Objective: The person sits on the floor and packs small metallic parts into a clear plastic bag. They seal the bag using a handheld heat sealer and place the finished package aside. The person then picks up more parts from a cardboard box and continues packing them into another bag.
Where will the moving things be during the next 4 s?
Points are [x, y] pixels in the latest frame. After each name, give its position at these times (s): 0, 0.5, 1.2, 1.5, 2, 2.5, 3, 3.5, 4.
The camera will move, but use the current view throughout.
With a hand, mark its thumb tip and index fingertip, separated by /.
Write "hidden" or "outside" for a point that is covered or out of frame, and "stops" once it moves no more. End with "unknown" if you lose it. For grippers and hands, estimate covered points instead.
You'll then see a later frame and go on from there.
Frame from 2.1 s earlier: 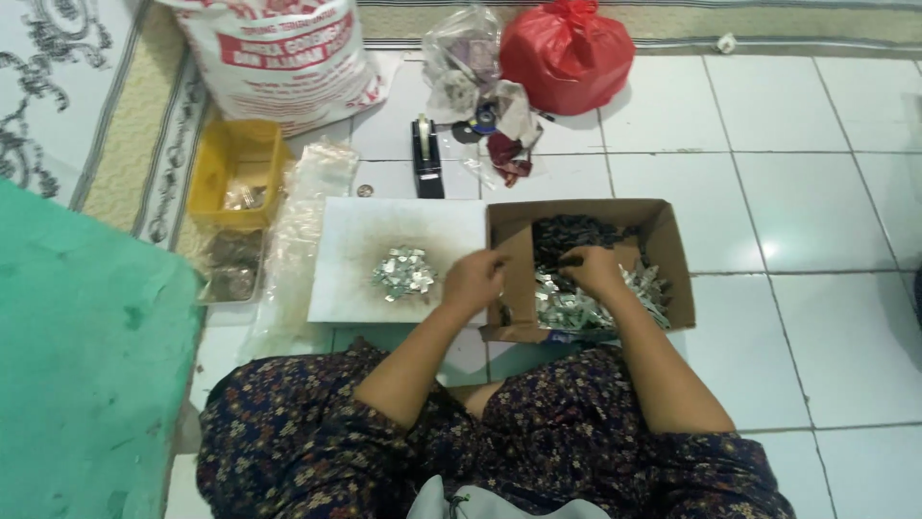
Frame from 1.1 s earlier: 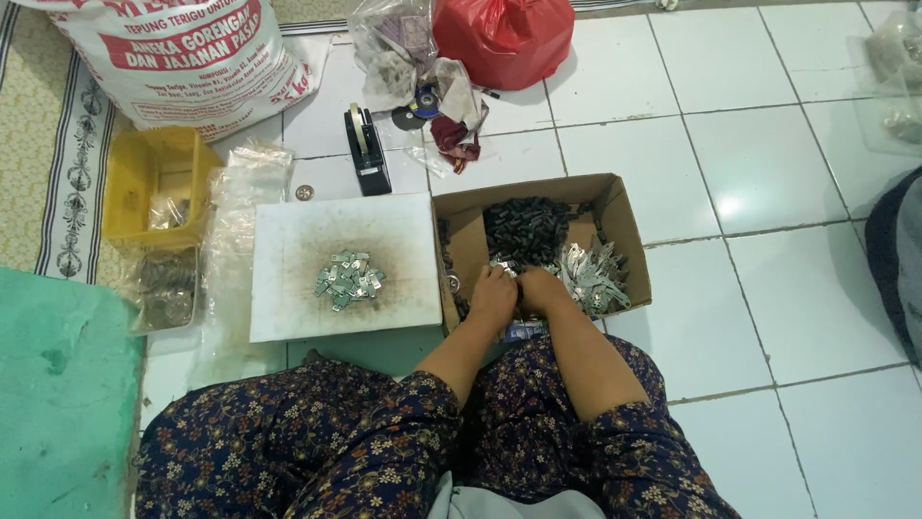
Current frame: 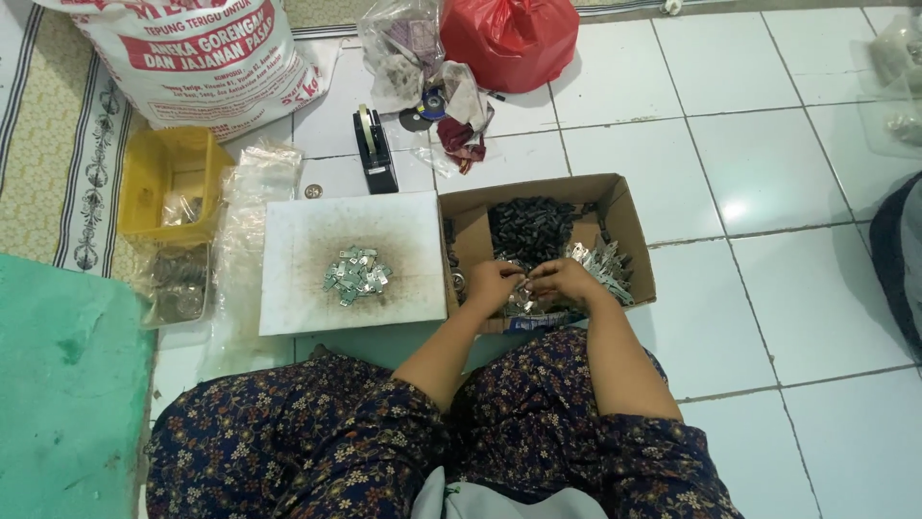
handful of small silver metal parts: [524, 285] [524, 275] [527, 273] [515, 270] [366, 270] hidden hidden hidden hidden
left hand: [518, 275]/[521, 270] [517, 274]/[515, 263] [519, 271]/[514, 263] [501, 262]/[500, 257] [349, 254]/[354, 261] [386, 244]/[387, 239] [510, 296]/[508, 299] [505, 301]/[502, 306] [503, 301]/[503, 298]
right hand: [527, 289]/[529, 279] [532, 275]/[531, 265] [534, 260]/[533, 261] [520, 248]/[518, 259] [363, 247]/[373, 250] [436, 238]/[446, 226] [519, 293]/[511, 277] [513, 302]/[514, 282] [513, 305]/[515, 292]

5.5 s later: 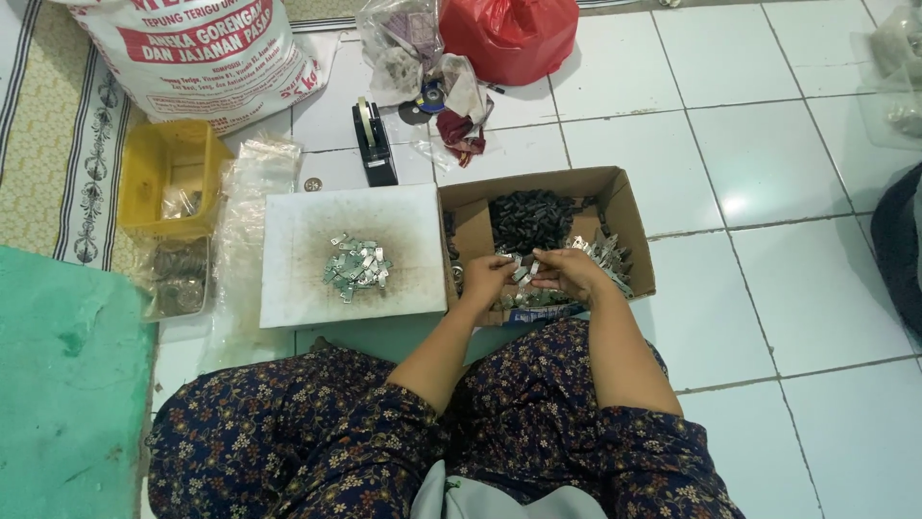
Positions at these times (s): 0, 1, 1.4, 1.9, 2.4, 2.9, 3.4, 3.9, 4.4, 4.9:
handful of small silver metal parts: [524, 268] [374, 264] hidden hidden hidden hidden hidden hidden hidden hidden
left hand: [519, 268]/[516, 261] [366, 256]/[366, 247] [332, 243]/[333, 241] [515, 279]/[517, 276] [513, 294]/[510, 296] [510, 298]/[506, 301] [514, 277]/[516, 270] [523, 269]/[513, 260] [520, 264]/[512, 260] [512, 259]/[506, 258]
right hand: [532, 253]/[532, 262] [374, 255]/[383, 245] [383, 246]/[383, 231] [526, 278]/[524, 266] [518, 299]/[514, 282] [522, 300]/[520, 294] [526, 276]/[530, 269] [527, 268]/[528, 263] [529, 279]/[527, 259] [550, 263]/[548, 249]

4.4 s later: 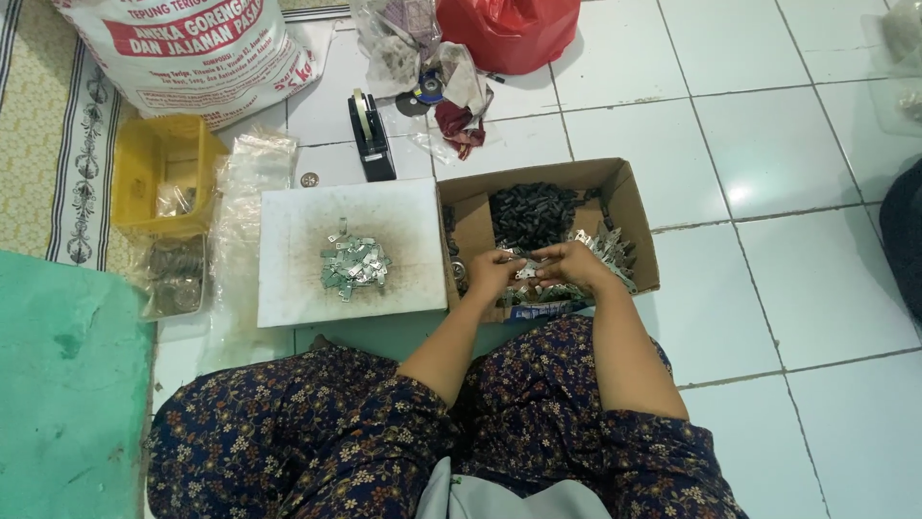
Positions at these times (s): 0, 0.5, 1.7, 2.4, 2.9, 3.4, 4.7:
handful of small silver metal parts: [524, 265] [517, 261] [482, 258] [347, 260] hidden hidden hidden
left hand: [526, 262]/[518, 257] [518, 256]/[511, 255] [475, 255]/[475, 244] [324, 235]/[334, 247] [441, 252]/[447, 239] [504, 289]/[501, 291] [486, 292]/[481, 274]
right hand: [535, 277]/[533, 256] [557, 260]/[555, 246] [486, 255]/[491, 244] [363, 250]/[361, 235] [525, 248]/[521, 236] [522, 270]/[512, 256] [519, 280]/[509, 256]

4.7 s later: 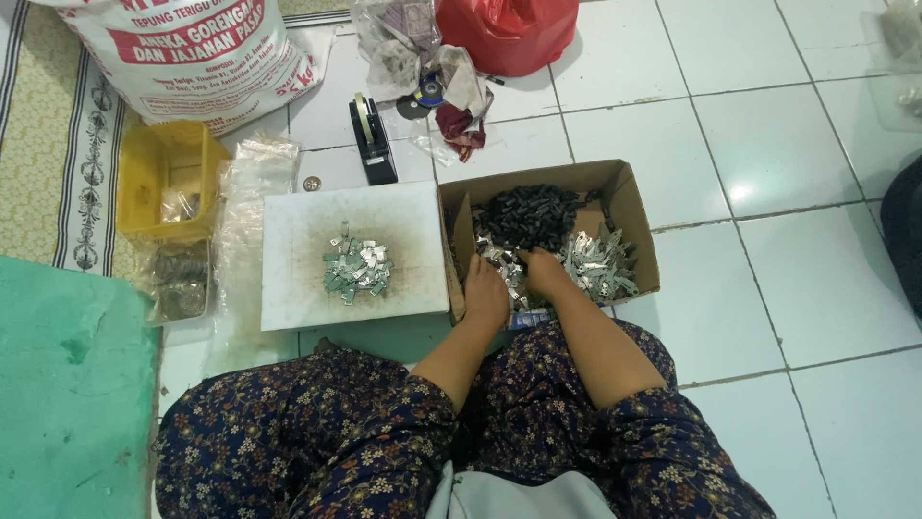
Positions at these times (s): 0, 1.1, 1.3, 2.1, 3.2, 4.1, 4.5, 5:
handful of small silver metal parts: [504, 262] [504, 260] [503, 261] [511, 264] [533, 265] [364, 258] hidden hidden
left hand: [496, 292]/[491, 275] [495, 293]/[496, 296] [497, 293]/[497, 296] [506, 285]/[504, 290] [529, 263]/[517, 261] [351, 252]/[349, 248] [325, 253]/[323, 254] [519, 284]/[521, 278]
right hand: [528, 279]/[518, 256] [514, 294]/[503, 273] [514, 299]/[512, 287] [522, 291]/[518, 283] [531, 247]/[525, 253] [367, 257]/[370, 240] [383, 249]/[368, 228] [523, 267]/[517, 257]

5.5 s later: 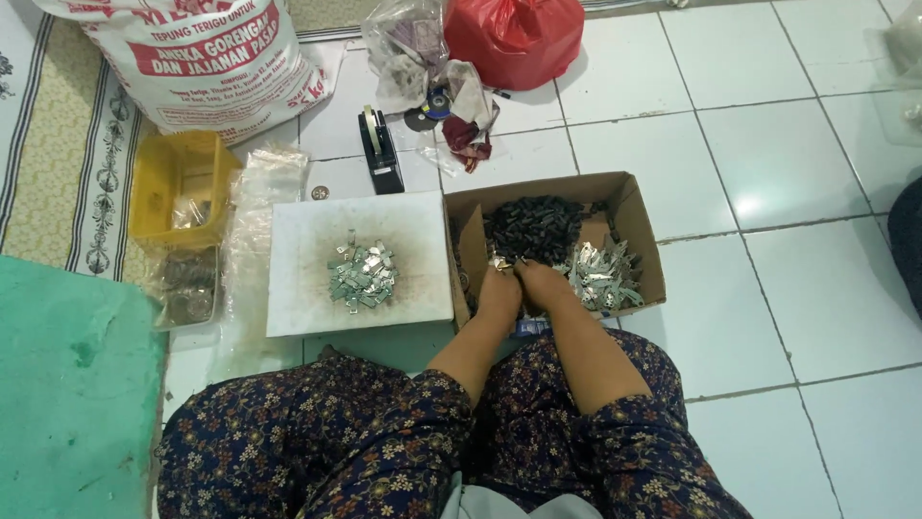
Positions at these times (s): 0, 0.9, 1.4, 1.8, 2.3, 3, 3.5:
handful of small silver metal parts: [503, 264] [507, 265] [500, 267] [507, 267] [517, 271] [522, 271] [523, 265]
left hand: [507, 298]/[504, 301] [499, 299]/[498, 300] [513, 300]/[511, 294] [503, 290]/[508, 290] [510, 291]/[510, 287] [513, 274]/[517, 261] [522, 265]/[519, 251]
right hand: [530, 286]/[518, 268] [515, 299]/[511, 295] [533, 233]/[550, 231] [526, 305]/[517, 283] [519, 296]/[521, 288] [528, 270]/[535, 264] [533, 264]/[535, 258]

